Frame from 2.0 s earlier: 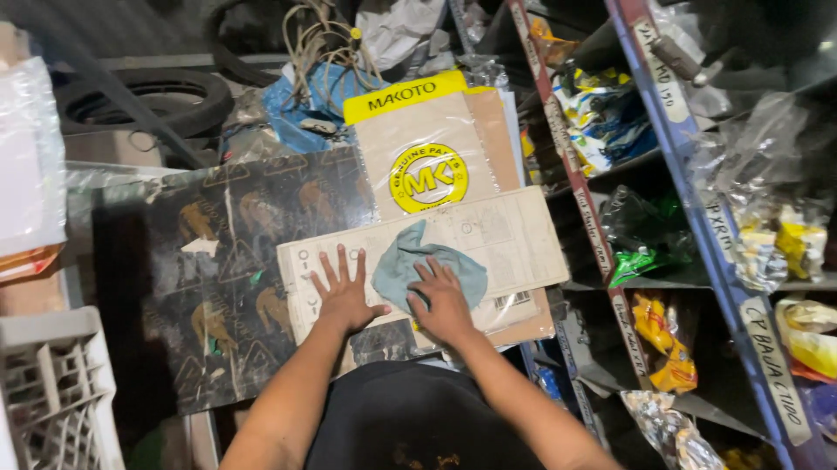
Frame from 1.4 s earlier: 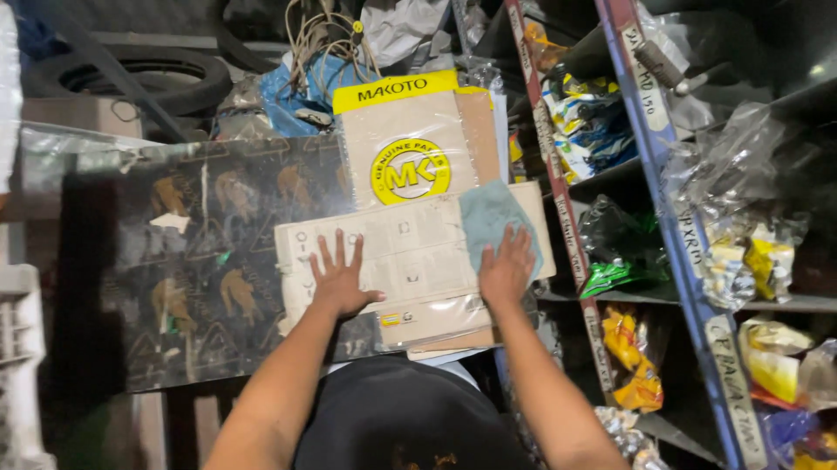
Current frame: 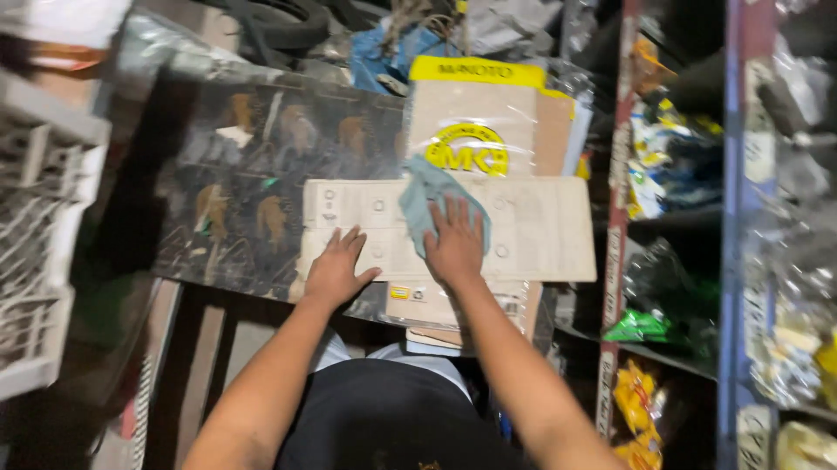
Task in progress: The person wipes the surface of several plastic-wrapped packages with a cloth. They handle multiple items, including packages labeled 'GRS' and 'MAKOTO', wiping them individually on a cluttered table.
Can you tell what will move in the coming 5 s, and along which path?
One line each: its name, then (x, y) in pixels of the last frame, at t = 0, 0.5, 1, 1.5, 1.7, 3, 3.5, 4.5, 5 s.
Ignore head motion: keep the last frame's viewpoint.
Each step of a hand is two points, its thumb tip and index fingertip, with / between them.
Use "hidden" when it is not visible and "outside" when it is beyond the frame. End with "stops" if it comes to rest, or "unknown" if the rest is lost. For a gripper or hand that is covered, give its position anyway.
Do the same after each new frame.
light blue cloth: (442, 209) (426, 204) (345, 209) (342, 197) (323, 188) (462, 212) (499, 193) (559, 228) (559, 221)
left hand: (378, 273)/(363, 237) (315, 267)/(317, 245) (305, 274)/(312, 237) (300, 255)/(307, 231) (297, 260)/(306, 229) (319, 261)/(328, 256) (322, 261)/(327, 262) (348, 278)/(328, 255) (337, 259)/(329, 250)
right hand: (426, 234)/(431, 204) (410, 233)/(417, 204) (345, 242)/(347, 213) (324, 229)/(335, 210) (328, 216)/(334, 194) (417, 227)/(437, 213) (477, 218)/(497, 196) (526, 238)/(554, 228) (519, 253)/(541, 236)

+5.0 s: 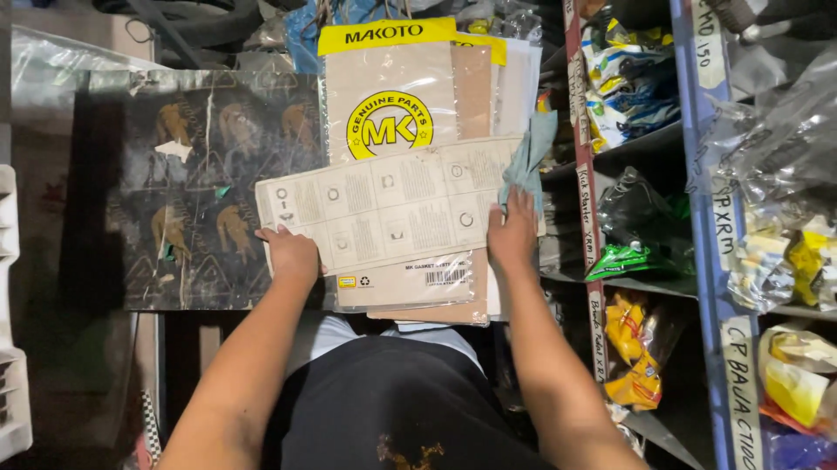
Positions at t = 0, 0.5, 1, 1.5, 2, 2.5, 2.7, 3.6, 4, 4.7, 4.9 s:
light blue cloth: (526, 167) (342, 238) (466, 218) (369, 233) (337, 237) (435, 168) (499, 166) (473, 201) (444, 212) (444, 215) (470, 203)
long white plastic-wrapped gasket package: (400, 206) (407, 198) (413, 202) (403, 197) (400, 200) (406, 194) (394, 203) (389, 193) (394, 198) (394, 198) (392, 190)
left hand: (307, 253)/(298, 246) (313, 262)/(294, 243) (331, 268)/(296, 239) (269, 236)/(274, 243) (269, 247)/(275, 241) (279, 249)/(279, 228) (279, 250)/(279, 233) (297, 237)/(290, 224) (341, 256)/(367, 209) (387, 257)/(380, 213) (372, 244)/(375, 220)
right hand: (491, 209)/(511, 187) (365, 281)/(363, 266) (500, 209)/(495, 187) (366, 244)/(360, 218) (321, 249)/(331, 220) (440, 172)/(454, 153) (501, 180)/(521, 165) (478, 219)/(476, 198) (420, 254)/(427, 212) (420, 243)/(429, 216) (443, 210)/(457, 213)

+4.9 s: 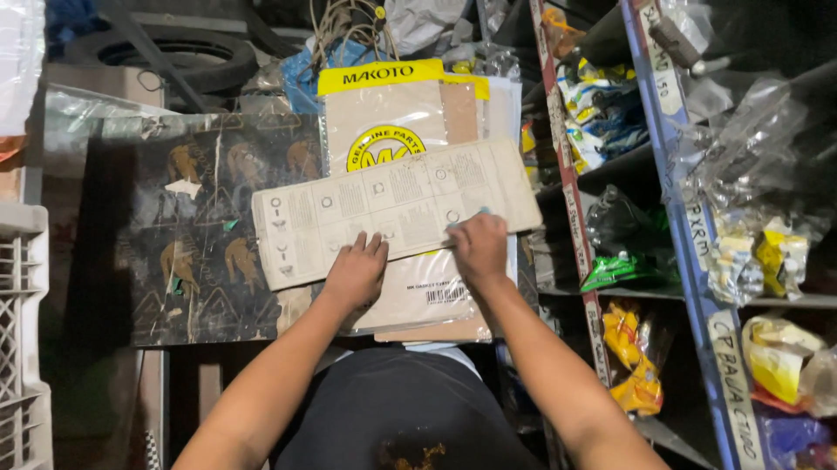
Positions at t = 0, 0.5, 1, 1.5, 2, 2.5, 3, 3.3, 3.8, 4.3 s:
light blue cloth: (471, 222) (471, 259) (445, 271) (484, 258) (518, 275) (509, 284) (508, 255) (503, 250) (474, 248) (470, 224)
long white plastic-wrapped gasket package: (398, 214) (351, 217) (379, 217) (378, 239) (374, 239) (374, 231) (364, 233) (356, 233) (346, 233) (344, 232)
tan paper gasket: hidden hidden (523, 253) (523, 253) (522, 248) (516, 249) (500, 226) (482, 219) (447, 218) (438, 207)
left hand: (382, 265)/(383, 243) (337, 208)/(350, 190) (350, 205)/(345, 177) (385, 257)/(366, 224) (467, 251)/(457, 232) (477, 240)/(465, 234) (462, 235)/(446, 221) (463, 234)/(450, 221) (458, 230)/(447, 214) (448, 216)/(444, 213)
right hand: (447, 230)/(460, 232) (465, 242)/(467, 254) (438, 259)/(436, 267) (489, 244)/(490, 238) (523, 266)/(547, 255) (521, 276)/(529, 273) (520, 241)/(530, 232) (508, 236)/(515, 227) (470, 234)/(476, 222) (477, 212)/(479, 201)

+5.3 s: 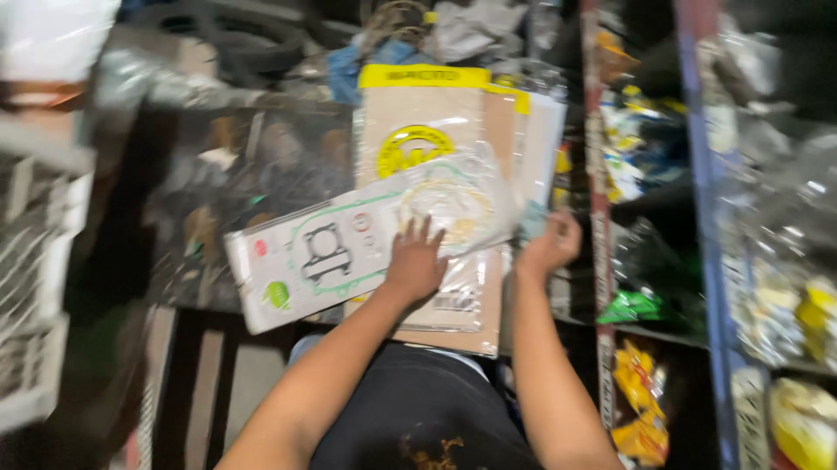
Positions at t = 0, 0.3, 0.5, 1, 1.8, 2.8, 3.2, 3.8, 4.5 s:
light blue cloth: (534, 222) (459, 193) (398, 202) (433, 183) (369, 223) (372, 198) (352, 214) (391, 211) (402, 223)
tan paper gasket: (447, 211) (423, 221) stops
left hand: (446, 260)/(441, 234) (423, 268)/(420, 240) (394, 266)/(391, 241) (374, 276)/(377, 245) (375, 274)/(377, 245) (371, 271)/(371, 246) (369, 267)/(369, 243) (384, 255)/(374, 226) (385, 257)/(388, 227)
right hand: (552, 213)/(551, 212) (462, 191)/(473, 175) (404, 232)/(405, 209) (441, 212)/(445, 187) (381, 258)/(380, 232) (388, 231)/(388, 207) (378, 245)/(371, 218) (399, 245)/(404, 216) (403, 248)/(416, 233)

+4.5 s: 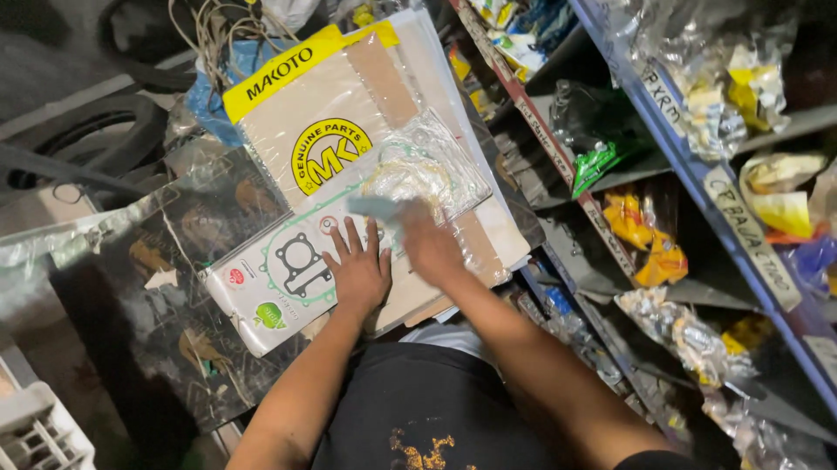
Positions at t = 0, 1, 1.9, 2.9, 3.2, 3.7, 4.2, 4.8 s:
light blue cloth: (382, 211) (404, 173) (369, 202) (434, 151) (425, 156) (438, 139) (377, 169) (360, 181)
long white plastic-wrapped gasket package: (347, 232) (347, 232) (347, 232) (347, 232) (347, 232) (350, 236) (383, 199) (369, 207)
tan paper gasket: (409, 191) (409, 191) (409, 191) (409, 191) (409, 191) (405, 199) (427, 152) (418, 162)
left hand: (388, 249)/(372, 223) (386, 255)/(373, 223) (383, 252)/(372, 222) (383, 251)/(370, 219) (365, 260)/(325, 246) (260, 331)/(240, 341) (314, 300)/(310, 309) (299, 315)/(274, 283)
right hand: (397, 232)/(400, 211) (423, 196)/(416, 172) (401, 212)/(397, 198) (451, 180)/(450, 150) (448, 181)/(447, 155) (458, 156)/(455, 138) (392, 210)/(380, 195) (376, 206)/(378, 191)

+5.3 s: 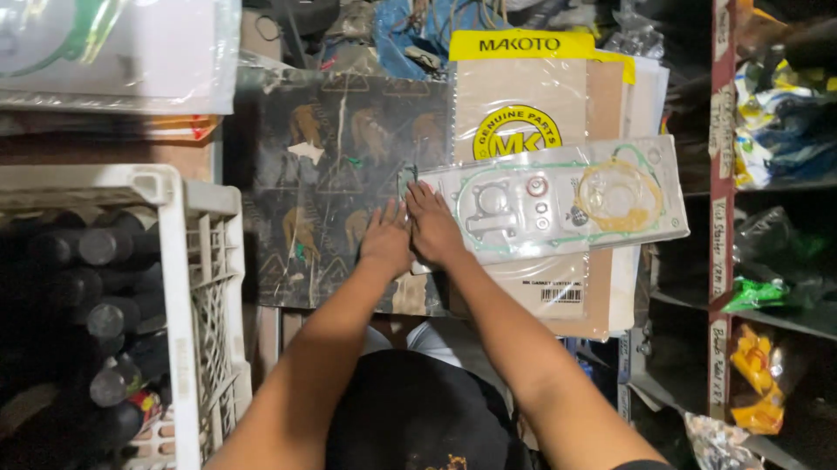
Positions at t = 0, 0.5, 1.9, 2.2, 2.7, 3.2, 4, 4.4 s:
light blue cloth: (409, 183) (407, 169) (474, 209) (502, 193) (568, 196) (467, 248) (561, 209) (576, 205)
tan paper gasket: (619, 196) (619, 196) (619, 196) (619, 196) (619, 196) (619, 196) (619, 196) (635, 200)
left hand: (411, 258)/(410, 218) (409, 253)/(414, 220) (419, 261)/(408, 212) (418, 261)/(406, 211) (415, 262)/(406, 212) (423, 268)/(407, 215) (431, 244)/(435, 212) (463, 253)/(460, 224)
right hand: (412, 220)/(410, 189) (407, 202)/(405, 188) (468, 237)/(460, 206) (482, 233)/(488, 198) (539, 224)/(551, 203) (469, 262)/(464, 235) (548, 231)/(553, 206) (550, 219)/(576, 192)

